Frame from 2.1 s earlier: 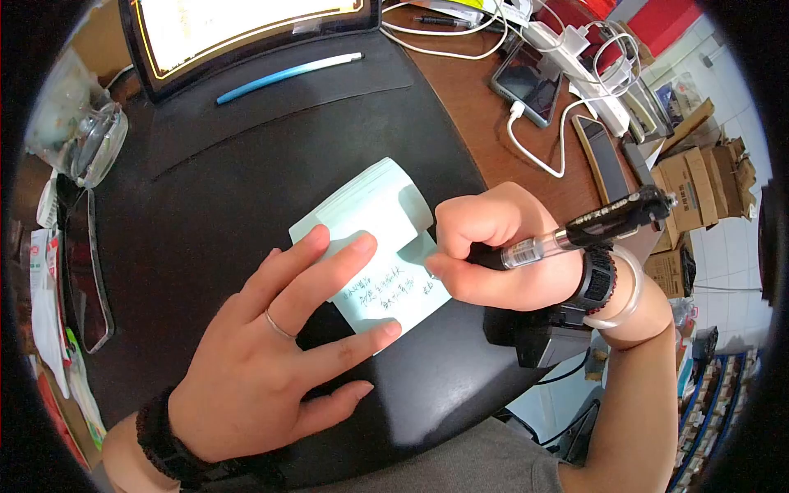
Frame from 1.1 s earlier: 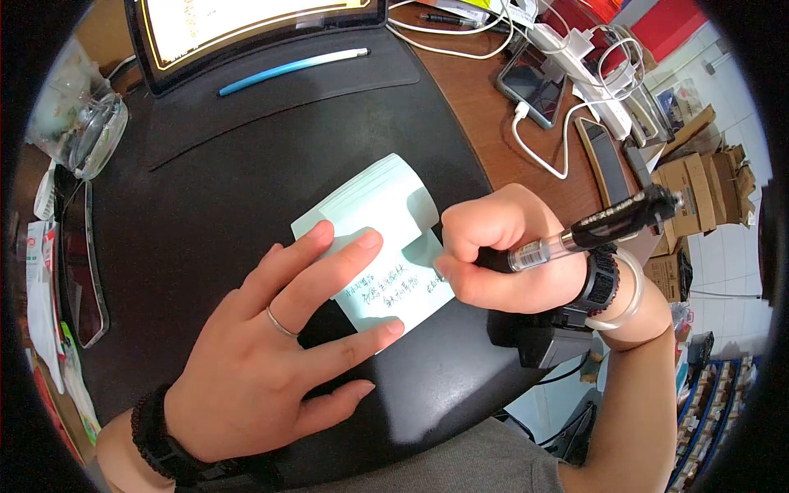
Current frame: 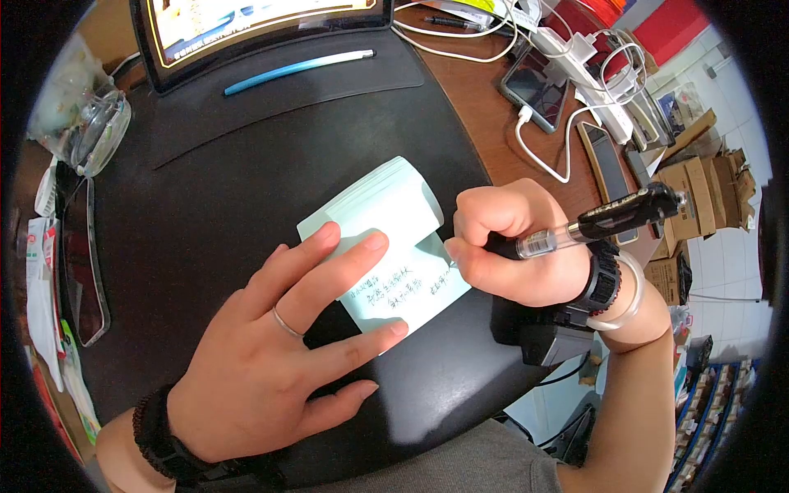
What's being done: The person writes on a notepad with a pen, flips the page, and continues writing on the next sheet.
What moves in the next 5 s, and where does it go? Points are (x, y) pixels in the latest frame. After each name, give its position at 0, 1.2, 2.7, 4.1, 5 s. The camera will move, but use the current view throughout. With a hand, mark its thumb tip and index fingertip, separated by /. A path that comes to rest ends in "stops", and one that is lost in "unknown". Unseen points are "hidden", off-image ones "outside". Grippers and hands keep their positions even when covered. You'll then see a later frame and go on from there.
black and clear pen: (568, 234) (564, 256) (562, 241) (563, 228) (607, 153)
pale green notepad: (385, 251) (373, 246) (377, 245) (378, 245) (416, 270)
left hand: (340, 392)/(401, 346) (338, 386)/(395, 338) (339, 387)/(395, 337) (338, 385)/(393, 339) (399, 351)/(418, 284)
right hand: (452, 258)/(491, 253) (441, 290)/(484, 272) (456, 279)/(493, 264) (462, 258)/(492, 248) (519, 99)/(513, 149)

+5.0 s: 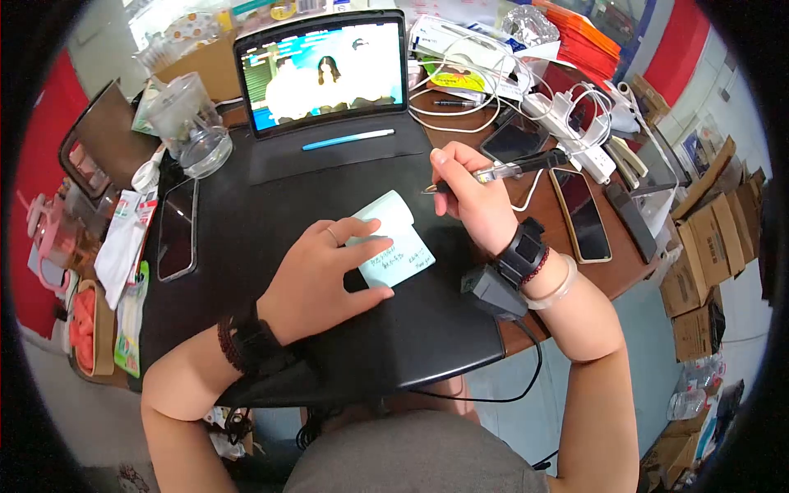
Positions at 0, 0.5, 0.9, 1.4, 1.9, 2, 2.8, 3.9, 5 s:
black and clear pen: (496, 173) (490, 172) (464, 197) (423, 212) (429, 215) (428, 216) (428, 221) (426, 236) (415, 249)
pale green notepad: (391, 240) (391, 244) (383, 242) (387, 258) (388, 263) (389, 262) (386, 267) (383, 264) (383, 254)
left hand: (380, 292)/(389, 245) (369, 283)/(376, 257) (348, 249)/(344, 244) (355, 263)/(355, 249) (364, 329)/(390, 302) (368, 339)/(395, 306) (357, 357)/(390, 318) (360, 345)/(388, 306) (364, 343)/(383, 303)
right hand: (432, 154)/(437, 179) (437, 159)/(449, 180) (425, 194)/(409, 170) (387, 231)/(389, 198) (390, 222)/(396, 203) (393, 220)/(398, 200) (391, 230)/(398, 222) (409, 228)/(391, 239) (381, 261)/(404, 260)

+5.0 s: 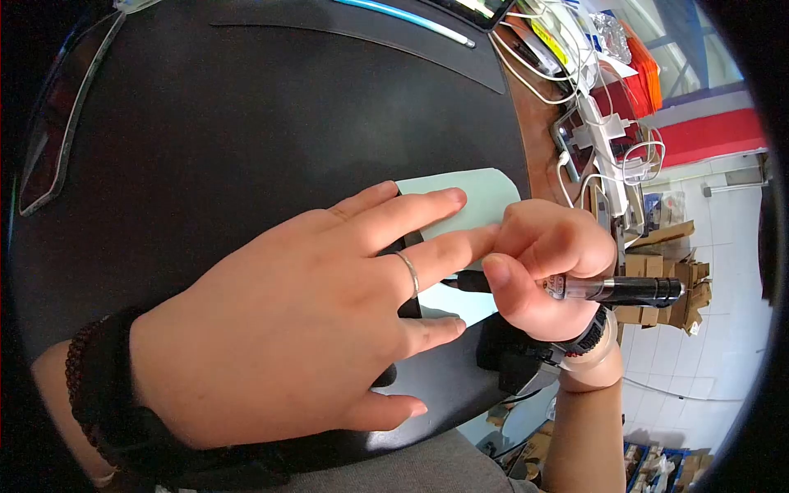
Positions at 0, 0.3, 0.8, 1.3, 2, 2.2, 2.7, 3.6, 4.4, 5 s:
right hand: (474, 270)/(525, 288) (480, 271)/(531, 285) (480, 265)/(530, 285) (478, 267)/(534, 286) (484, 262)/(533, 283) (484, 262)/(533, 283) (487, 259)/(535, 279) (489, 259)/(540, 282) stops

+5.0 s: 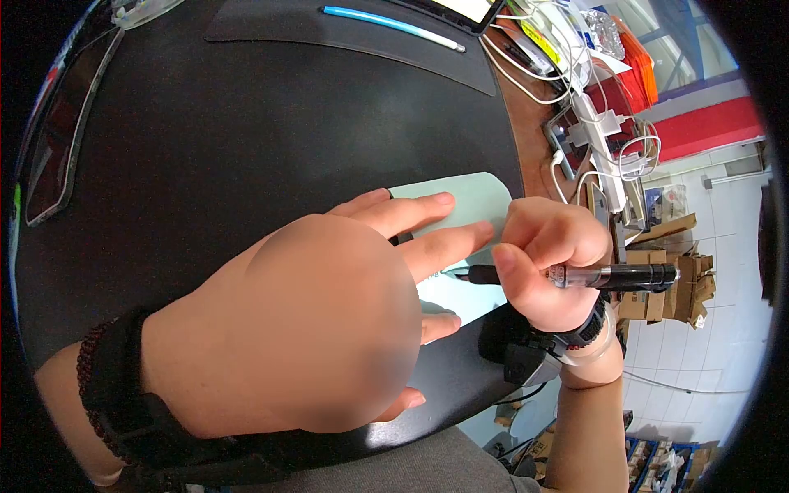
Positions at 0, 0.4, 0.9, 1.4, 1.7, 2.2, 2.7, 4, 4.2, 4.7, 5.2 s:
black and clear pen: (566, 276) (569, 275) (610, 282) (580, 299) (571, 292) (562, 292) (564, 292) (569, 288) stops
right hand: (484, 257)/(530, 276) (487, 256)/(533, 274) (611, 268)/(533, 265) (481, 311)/(523, 293) (472, 278)/(525, 290) (464, 282)/(517, 289) (467, 281)/(518, 290) (474, 270)/(521, 283) (475, 270)/(519, 285) (474, 270)/(521, 282) (477, 264)/(527, 280)

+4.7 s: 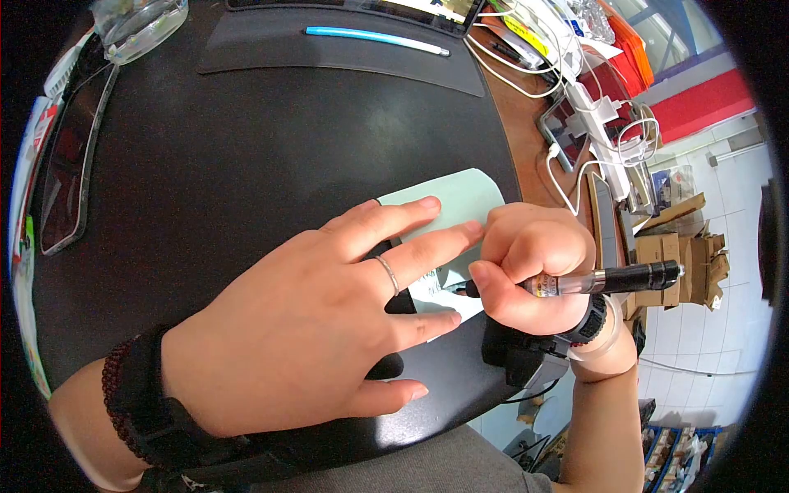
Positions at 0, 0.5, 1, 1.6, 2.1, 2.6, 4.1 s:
black and clear pen: (565, 283) (566, 279) (569, 280) (568, 277) (570, 275) (570, 274) (574, 269)
right hand: (466, 271)/(514, 280) (468, 266)/(521, 278) (471, 268)/(520, 278) (471, 266)/(529, 273) (474, 263)/(527, 274) (474, 258)/(530, 271) (488, 253)/(533, 269)

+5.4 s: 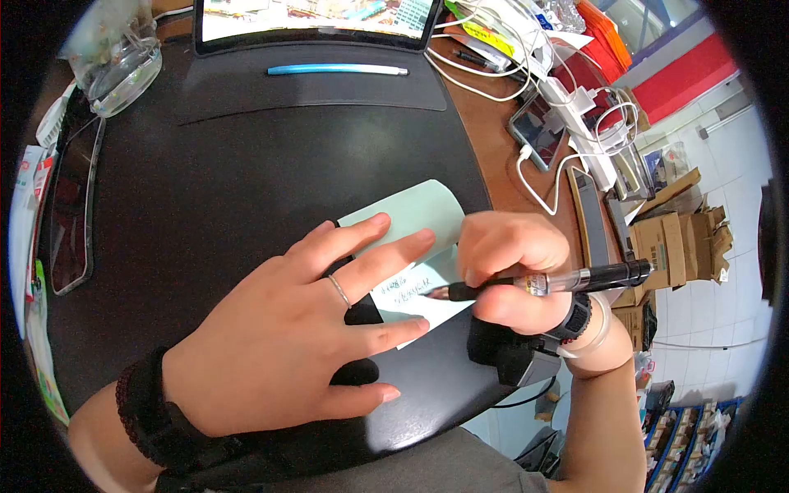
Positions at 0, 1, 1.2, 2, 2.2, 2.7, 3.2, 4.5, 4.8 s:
black and clear pen: (538, 283) (524, 302) (526, 300) (527, 295) (528, 296) (533, 291) (532, 293) (541, 284) (542, 283)
left hand: (382, 391)/(426, 334) (375, 397)/(406, 348) unknown
right hand: (462, 300)/(482, 286) (427, 317)/(472, 306) (429, 310)/(472, 302) (430, 306)/(471, 301) (429, 306)/(471, 302) (437, 297)/(476, 295) (435, 302)/(472, 301) (445, 289)/(483, 285) (448, 289)/(486, 284)

